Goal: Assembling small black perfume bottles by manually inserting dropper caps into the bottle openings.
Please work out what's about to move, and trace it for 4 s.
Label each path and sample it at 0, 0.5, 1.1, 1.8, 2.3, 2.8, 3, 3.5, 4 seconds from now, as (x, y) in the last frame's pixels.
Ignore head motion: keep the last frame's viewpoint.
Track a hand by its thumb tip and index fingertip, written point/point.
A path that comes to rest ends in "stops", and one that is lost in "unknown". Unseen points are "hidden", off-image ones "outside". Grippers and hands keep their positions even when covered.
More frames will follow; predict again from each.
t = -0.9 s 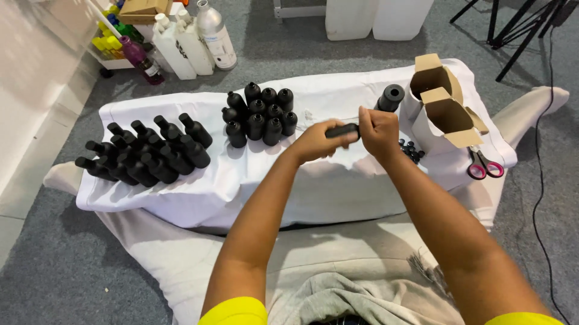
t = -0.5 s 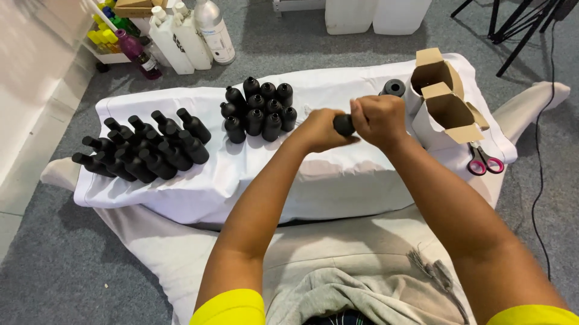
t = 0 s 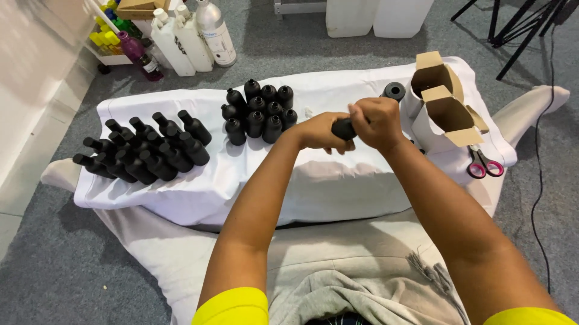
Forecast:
small black perfume bottle: (343, 129) (343, 114) (357, 130) (356, 132) (360, 145) (344, 135) (341, 131) (355, 133) (357, 118)
left hand: (350, 151)/(357, 132) (336, 127)/(340, 112) (362, 144)/(360, 142) (362, 143)/(362, 135) (381, 152)/(371, 154) (353, 145)/(344, 134) (350, 142)/(340, 132) (347, 144)/(350, 129) (342, 123)/(349, 112)
right hand: (351, 100)/(368, 125) (358, 84)/(358, 113) (422, 58)/(379, 87) (411, 62)/(374, 90) (401, 69)/(371, 88) (377, 85)/(362, 100) (369, 99)/(358, 113) (366, 108)/(377, 134) (376, 84)/(375, 122)

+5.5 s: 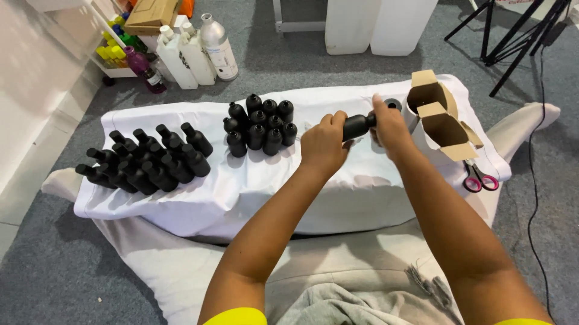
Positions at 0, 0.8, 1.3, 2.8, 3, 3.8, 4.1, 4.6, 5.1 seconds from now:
small black perfume bottle: (353, 127) (348, 143) (344, 137) (346, 119) (348, 123) (335, 136) (304, 145) (189, 100) (163, 107)
left hand: (348, 143)/(343, 124) (358, 160)/(351, 141) (355, 148)/(346, 138) (332, 96)/(338, 110) (346, 110)/(339, 118) (346, 148)/(334, 111) (318, 158)/(307, 120) (206, 106)/(176, 69) (177, 111)/(154, 94)
right hand: (373, 97)/(376, 125) (366, 111)/(362, 136) (356, 116)/(371, 135) (358, 104)/(363, 123) (349, 119)/(361, 128) (345, 116)/(347, 136) (321, 140)/(321, 142) (242, 150)/(233, 142) (194, 157)/(184, 132)

